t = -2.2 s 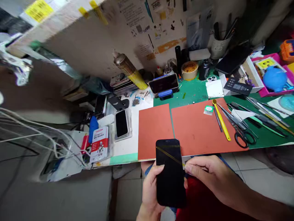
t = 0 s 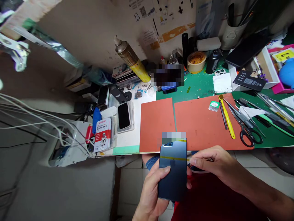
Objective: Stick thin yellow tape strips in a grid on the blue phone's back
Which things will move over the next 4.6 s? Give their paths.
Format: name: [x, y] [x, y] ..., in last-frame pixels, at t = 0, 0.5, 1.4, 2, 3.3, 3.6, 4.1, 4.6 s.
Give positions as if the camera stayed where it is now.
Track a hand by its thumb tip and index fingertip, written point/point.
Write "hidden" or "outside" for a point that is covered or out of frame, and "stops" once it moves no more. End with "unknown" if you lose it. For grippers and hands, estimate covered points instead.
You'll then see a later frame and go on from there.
blue smartphone: [173, 169] [172, 169] [180, 166] [183, 161] [179, 149] [165, 154] [166, 156] [166, 159]
roll of thin yellow tape: [200, 163] [203, 167] [202, 165] hidden [192, 159] [199, 164] [201, 167] [204, 164]
left hand: [171, 166]/[181, 158] [169, 166]/[179, 159] [178, 162]/[172, 144] [193, 175]/[178, 147] [181, 159]/[184, 150] [166, 158]/[172, 159] [165, 157]/[172, 154] [164, 161]/[170, 155]
right hand: [189, 160]/[190, 178] [191, 161]/[190, 180] [189, 164]/[191, 181] [190, 164]/[180, 167] [185, 161]/[178, 159] [189, 165]/[184, 171] [189, 164]/[191, 183] [188, 159]/[196, 179]

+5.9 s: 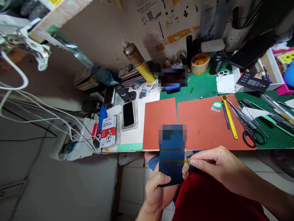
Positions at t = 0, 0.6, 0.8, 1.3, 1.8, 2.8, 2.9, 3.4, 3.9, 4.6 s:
roll of thin yellow tape: [204, 162] [203, 160] [205, 163] [204, 165] [204, 159] hidden hidden hidden hidden [200, 153]
left hand: [169, 178]/[180, 160] [164, 173]/[175, 144] [166, 172]/[177, 144] [166, 171]/[181, 148] [165, 171]/[181, 149] [167, 168]/[178, 151] [167, 170]/[179, 152] [170, 168]/[180, 151] [167, 164]/[180, 152] [170, 159]/[170, 139]
right hand: [192, 161]/[189, 179] [189, 163]/[182, 180] [190, 163]/[185, 183] [191, 167]/[186, 189] [189, 165]/[185, 183] [189, 157]/[186, 166] [189, 157]/[185, 162] [191, 154]/[185, 158] [192, 155]/[188, 160] [187, 156]/[180, 156]

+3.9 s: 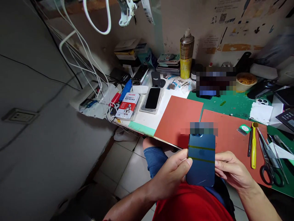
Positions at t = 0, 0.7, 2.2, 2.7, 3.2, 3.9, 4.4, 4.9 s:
blue smartphone: [202, 157] [197, 152] [193, 149] [185, 149] [186, 149] [188, 147] [192, 150] [182, 151]
roll of thin yellow tape: hidden [226, 164] hidden [215, 163] [222, 171] [220, 168] stops
left hand: [197, 158]/[209, 154] [196, 155]/[194, 137] [205, 175]/[193, 137] [188, 167]/[193, 144] [181, 161]/[192, 140] [182, 159]/[191, 136] [192, 146]/[190, 138] [185, 144]/[187, 143]
right hand: [213, 162]/[204, 164] [212, 161]/[199, 157] [205, 161]/[191, 158] [205, 164]/[196, 158] [206, 167]/[200, 178] [207, 164]/[202, 179] [206, 165]/[205, 182] [195, 170]/[197, 184]

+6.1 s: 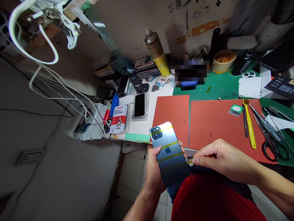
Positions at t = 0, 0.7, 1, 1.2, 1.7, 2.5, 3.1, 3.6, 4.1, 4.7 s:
blue smartphone: [169, 153] [170, 151] [176, 149] [176, 151] [164, 154] [163, 154] [172, 143] [169, 150] [164, 152] [164, 152]
roll of thin yellow tape: [208, 157] [205, 156] [207, 162] [207, 163] [208, 166] [206, 161] [204, 160] stops
left hand: [162, 144]/[178, 143] [162, 143]/[181, 141] [171, 138]/[172, 129] [178, 141]/[177, 131] [164, 145]/[177, 140] [158, 148]/[170, 141] [171, 140]/[169, 129] [167, 139]/[173, 134] [159, 141]/[167, 126] [159, 141]/[166, 124]
right hand: [192, 160]/[204, 175] [188, 160]/[191, 175] [190, 167]/[186, 179] [189, 164]/[192, 183] [192, 165]/[201, 180] [190, 165]/[212, 169] [189, 162]/[193, 177] [185, 167]/[191, 178] [188, 162]/[197, 173] [188, 163]/[202, 176]

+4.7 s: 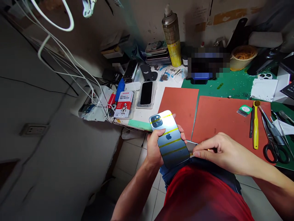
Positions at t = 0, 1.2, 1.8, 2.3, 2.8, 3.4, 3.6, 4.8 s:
blue smartphone: [170, 139] [169, 141] [169, 139] [174, 135] [171, 138] [170, 140] stops
roll of thin yellow tape: [209, 151] [209, 151] [204, 150] [207, 152] [202, 162] [203, 154] [207, 152] [204, 152]
left hand: [166, 129]/[173, 114] [165, 130]/[174, 114] [164, 127]/[175, 111] [170, 120]/[173, 116] [178, 130]/[172, 129] [172, 133]/[177, 131] [166, 133]/[176, 117] [164, 133]/[177, 109]
right hand: [192, 152]/[203, 165] [193, 154]/[212, 163] [189, 158]/[181, 164] [188, 154]/[199, 170] [187, 158]/[197, 173] [186, 158]/[193, 165] [188, 156]/[203, 167] [187, 155]/[208, 162]

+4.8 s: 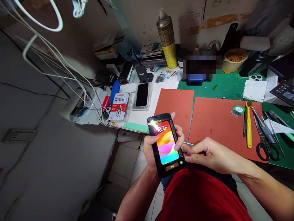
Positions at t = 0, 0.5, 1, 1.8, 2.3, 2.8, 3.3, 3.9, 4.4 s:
blue smartphone: [166, 144] [172, 135] [179, 127] [187, 119] [183, 116] [182, 117] [180, 126] [180, 126] [179, 116]
roll of thin yellow tape: [200, 153] [204, 154] [192, 148] [184, 151] [182, 150] [182, 150] [185, 149] [185, 148] [183, 148]
left hand: [160, 136]/[173, 111] [168, 126]/[170, 122] unknown
right hand: [184, 158]/[204, 164] [187, 156]/[205, 168] [186, 149]/[184, 149] [187, 158]/[186, 157] [186, 156]/[185, 156] [190, 154]/[188, 154] [191, 149]/[188, 149] [191, 147]/[190, 148] [189, 149]/[187, 149]

